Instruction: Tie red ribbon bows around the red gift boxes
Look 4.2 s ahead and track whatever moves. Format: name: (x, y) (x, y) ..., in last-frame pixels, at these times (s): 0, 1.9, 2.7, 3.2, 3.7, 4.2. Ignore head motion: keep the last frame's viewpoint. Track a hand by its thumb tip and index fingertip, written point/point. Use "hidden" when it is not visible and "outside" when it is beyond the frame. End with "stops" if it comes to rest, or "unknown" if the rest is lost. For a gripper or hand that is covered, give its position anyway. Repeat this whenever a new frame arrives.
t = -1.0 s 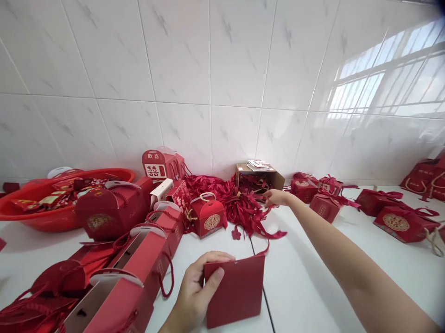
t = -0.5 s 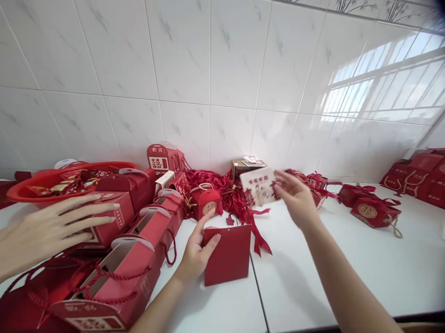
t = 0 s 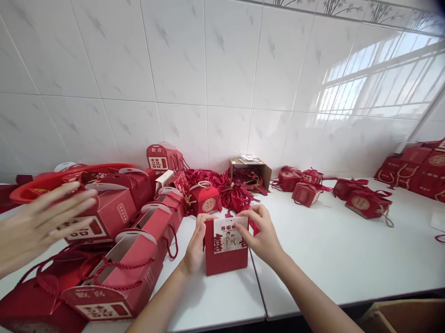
gold handle strap: hidden hidden (285, 259) outside outside (239, 246)
left hand: (207, 221)/(217, 222) (220, 222)/(216, 230) (223, 222)/(214, 201) outside outside (216, 229)/(201, 206)

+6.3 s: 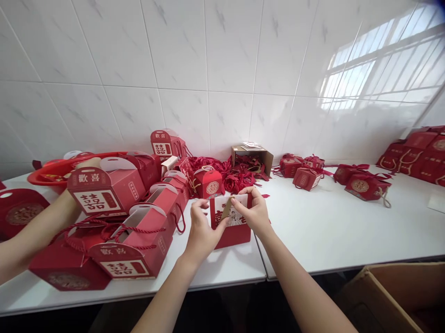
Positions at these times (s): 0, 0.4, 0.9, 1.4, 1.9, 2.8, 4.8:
red triangular gift box: (232, 222) (233, 222) (238, 234) (245, 234) (243, 235) (238, 234) (298, 176)
white illustrated card: (234, 210) (233, 211) (236, 232) (239, 235) (240, 232) (235, 231) (305, 168)
gold handle strap: (227, 210) (218, 208) (218, 228) (222, 242) (227, 249) (232, 247) (307, 155)
shiny red gift box with gold rope handles: (209, 182) (209, 182) (209, 182) (209, 182) (209, 182) (209, 182) (235, 235)
left hand: (226, 217)/(209, 200) (210, 219)/(210, 220) (217, 218)/(213, 200) (230, 234)/(231, 230) (231, 244)/(233, 240) (231, 246)/(227, 228) (225, 224)/(233, 225)
right hand: (233, 199)/(242, 196) (236, 199)/(244, 197) (242, 245)/(252, 240) (245, 247)/(255, 242) (247, 244)/(256, 238) (246, 240)/(253, 238) (343, 186)/(338, 182)

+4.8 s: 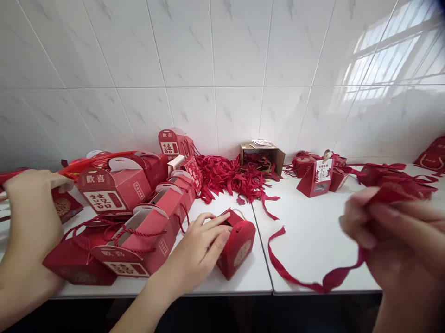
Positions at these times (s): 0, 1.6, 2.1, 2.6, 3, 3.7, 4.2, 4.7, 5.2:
shiny red gift box with gold rope handles: (235, 245) (228, 248) (231, 254) (233, 256) (232, 250) (246, 246) (243, 250) stops
red satin ribbon: (330, 279) (298, 225) (215, 223) (217, 224) (240, 231) (240, 226) (241, 221) stops
left hand: (225, 232)/(235, 233) (223, 220)/(223, 205) (208, 221)/(207, 213) (212, 226)/(211, 212) (203, 235)/(206, 234) (208, 238)/(204, 242) (209, 220)/(215, 225) (198, 178)/(207, 175) (235, 147)/(241, 135)
right hand: (374, 202)/(366, 195) (309, 199)/(290, 206) (221, 221)/(224, 228) (224, 223)/(225, 229) (262, 223)/(262, 230) (264, 226)/(260, 218) (279, 211)/(275, 217) (291, 178)/(287, 176) (262, 148)/(259, 156)

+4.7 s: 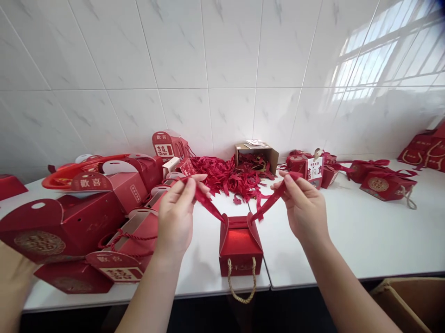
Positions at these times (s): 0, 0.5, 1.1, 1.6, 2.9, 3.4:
shiny red gift box with gold rope handles: (241, 247) (241, 247) (241, 247) (241, 247) (245, 259) (240, 257)
red satin ribbon: (238, 220) (236, 220) (230, 204) (237, 198) (236, 253) (232, 245)
left hand: (195, 180)/(204, 177) (230, 149)/(236, 138) (229, 185)/(233, 166) (222, 188)/(203, 157) (225, 257)/(220, 262) (231, 238)/(241, 233)
right hand: (284, 177)/(280, 175) (256, 149)/(253, 157) (252, 184)/(237, 187) (272, 188)/(256, 180) (260, 222)/(273, 236) (237, 242)/(240, 252)

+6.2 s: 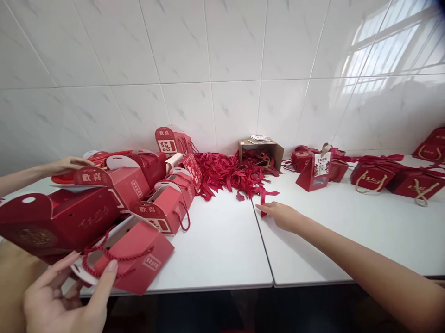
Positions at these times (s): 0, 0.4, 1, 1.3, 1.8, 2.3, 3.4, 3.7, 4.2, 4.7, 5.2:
light red gift box with red rope handles: hidden (212, 249) (219, 245) (223, 245) (227, 243) (228, 243) (218, 247) stops
red satin ribbon: (264, 202) (262, 193) (329, 250) (306, 288) (300, 285) (295, 283) (219, 240) (218, 244) (217, 244) (223, 217) (220, 216)
right hand: (271, 212)/(258, 209) (268, 190)/(264, 195) (329, 140)/(321, 143) (260, 206)/(262, 211) (244, 214)/(248, 223) (239, 211)/(240, 212) (208, 213)/(218, 222) (203, 221)/(210, 229) (201, 225)/(208, 235) (252, 215)/(253, 223) (263, 204)/(253, 202)

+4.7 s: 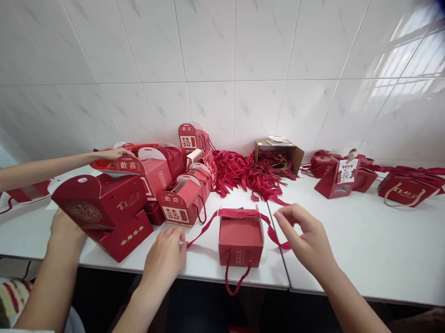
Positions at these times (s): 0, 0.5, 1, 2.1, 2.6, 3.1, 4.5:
red satin ribbon: (240, 214) (241, 211) (242, 211) (245, 187) (244, 180) (236, 187) (241, 222)
left hand: (186, 240)/(185, 244) (198, 201)/(207, 197) (222, 161)/(226, 156) (239, 181)/(235, 163) (243, 184)/(233, 159) (220, 181)/(230, 163) (213, 223)/(209, 227)
right hand: (276, 214)/(274, 222) (287, 205)/(274, 202) (270, 150)/(265, 145) (255, 163)/(240, 165) (239, 183)/(230, 178) (251, 194)/(228, 190) (271, 232)/(277, 230)

